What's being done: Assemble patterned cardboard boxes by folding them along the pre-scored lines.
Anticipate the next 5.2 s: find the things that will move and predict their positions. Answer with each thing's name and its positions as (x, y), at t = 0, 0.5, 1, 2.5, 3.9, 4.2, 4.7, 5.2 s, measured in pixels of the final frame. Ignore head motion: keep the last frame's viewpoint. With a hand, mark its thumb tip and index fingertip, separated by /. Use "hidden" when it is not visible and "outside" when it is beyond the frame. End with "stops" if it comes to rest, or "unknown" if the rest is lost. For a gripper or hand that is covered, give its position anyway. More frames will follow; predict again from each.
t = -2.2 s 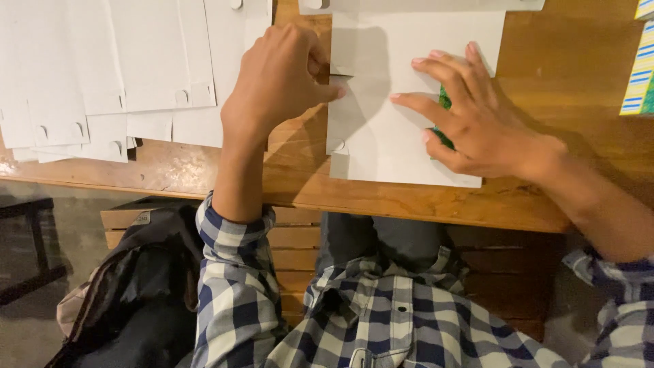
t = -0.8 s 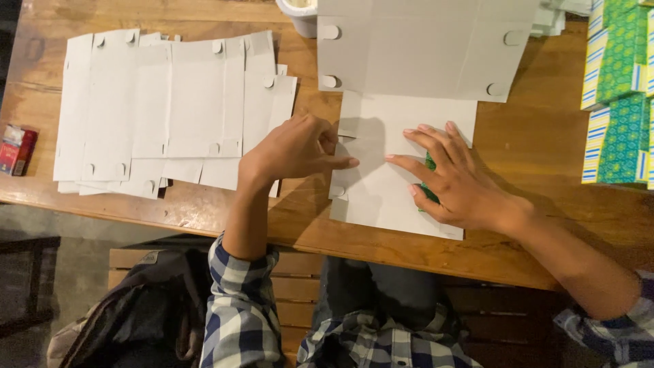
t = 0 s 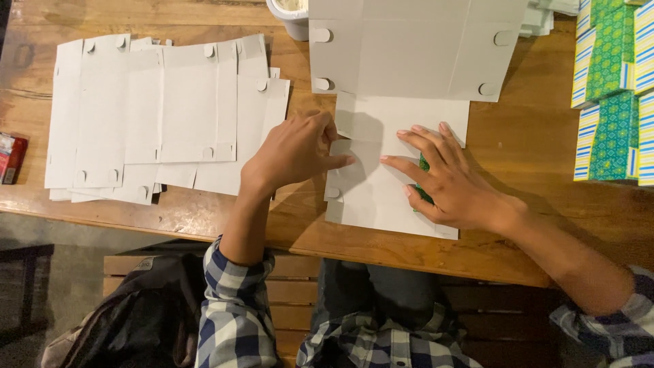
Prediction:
green patterned cardboard box blank with white inside: (404, 106) (401, 106) (403, 113) (402, 119) stops
left hand: (353, 162)/(328, 144) (345, 163)/(369, 148) (357, 170)/(359, 141) (323, 162)/(345, 135) (350, 155)/(342, 136) (345, 172)/(345, 137) (343, 192)/(348, 139) (340, 195)/(349, 140)
right hand: (408, 187)/(386, 161) (406, 187)/(384, 162) (377, 191)/(351, 172) (379, 190)/(361, 182) stops

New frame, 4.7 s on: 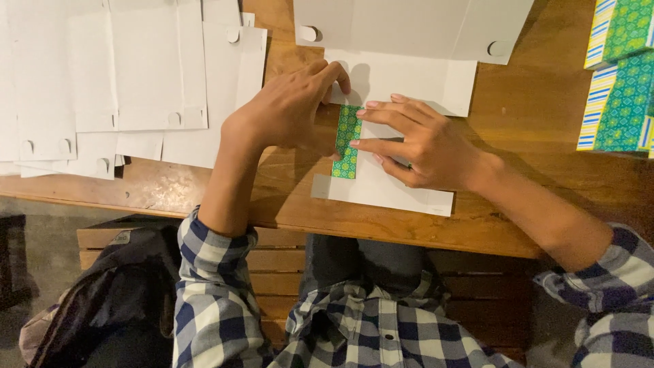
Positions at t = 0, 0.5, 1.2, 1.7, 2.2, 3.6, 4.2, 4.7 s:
left hand: (335, 157)/(341, 95) (331, 159)/(342, 96) (338, 138)/(342, 95) (333, 174)/(345, 100) (337, 111)/(335, 98) (335, 173)/(350, 98) (339, 111)/(345, 84) (324, 136)/(364, 104)
right hand: (375, 152)/(353, 145) (376, 153)/(356, 145) (378, 155)/(356, 146) (377, 156)/(358, 146) (378, 155)/(355, 144) (377, 152)/(357, 142) (377, 154)/(354, 144) (441, 151)/(393, 153)

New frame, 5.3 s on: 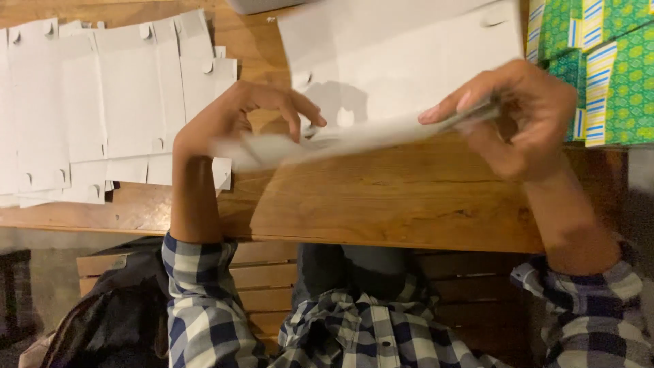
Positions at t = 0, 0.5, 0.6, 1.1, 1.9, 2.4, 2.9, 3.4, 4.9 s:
green patterned cardboard box blank with white inside: (393, 92) (350, 120) (346, 121) (364, 107) (366, 148) (366, 148) (362, 154) (361, 155) (356, 161)
left hand: (268, 170)/(296, 144) (267, 112)/(288, 57) (261, 109)/(279, 50) (240, 92)/(276, 120) (286, 58)/(275, 70) (383, 152)/(390, 94) (385, 150)/(382, 79) (385, 149)/(390, 97) (389, 140)/(382, 104)
right hand: (450, 114)/(459, 105) (436, 100)/(408, 92) (431, 106)/(399, 100) (469, 80)/(456, 89) (422, 96)/(417, 88) (428, 81)/(437, 107) (394, 121)/(398, 108) (412, 80)/(412, 64) (391, 150)/(398, 51)

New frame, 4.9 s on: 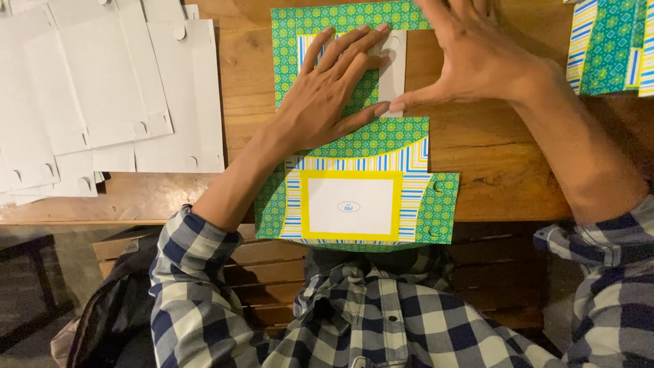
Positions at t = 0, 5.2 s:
right hand: (394, 117)/outside (399, 107)/(401, 0)

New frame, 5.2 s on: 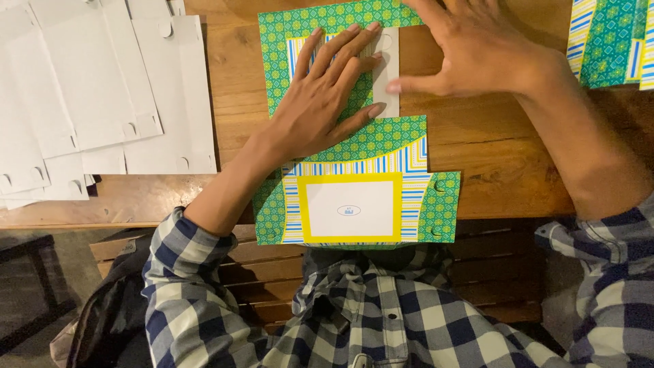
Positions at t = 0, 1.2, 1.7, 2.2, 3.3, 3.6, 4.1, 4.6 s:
green patterned cardboard box blank with white inside: (349, 135) (346, 129) (340, 131) (345, 133) (365, 134) (364, 136) (364, 138) (378, 148)
left hand: (383, 105)/(376, 62) (278, 16)/(249, 12) unknown
right hand: (393, 101)/outside (394, 28)/outside (386, 61)/(361, 57) (402, 81)/(356, 79) (372, 81)/(378, 79) (361, 106)/(377, 81) (362, 105)/(347, 73) (361, 131)/(335, 107)

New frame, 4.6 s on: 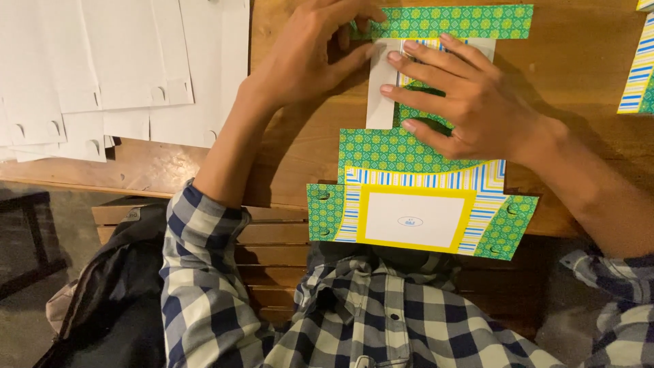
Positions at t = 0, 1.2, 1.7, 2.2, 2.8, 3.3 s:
left hand: (371, 47)/(378, 24) (364, 78)/(371, 37) (370, 47)/(363, 33) (375, 89)/(372, 43) (379, 72)/(374, 39) (378, 49)/(366, 31)

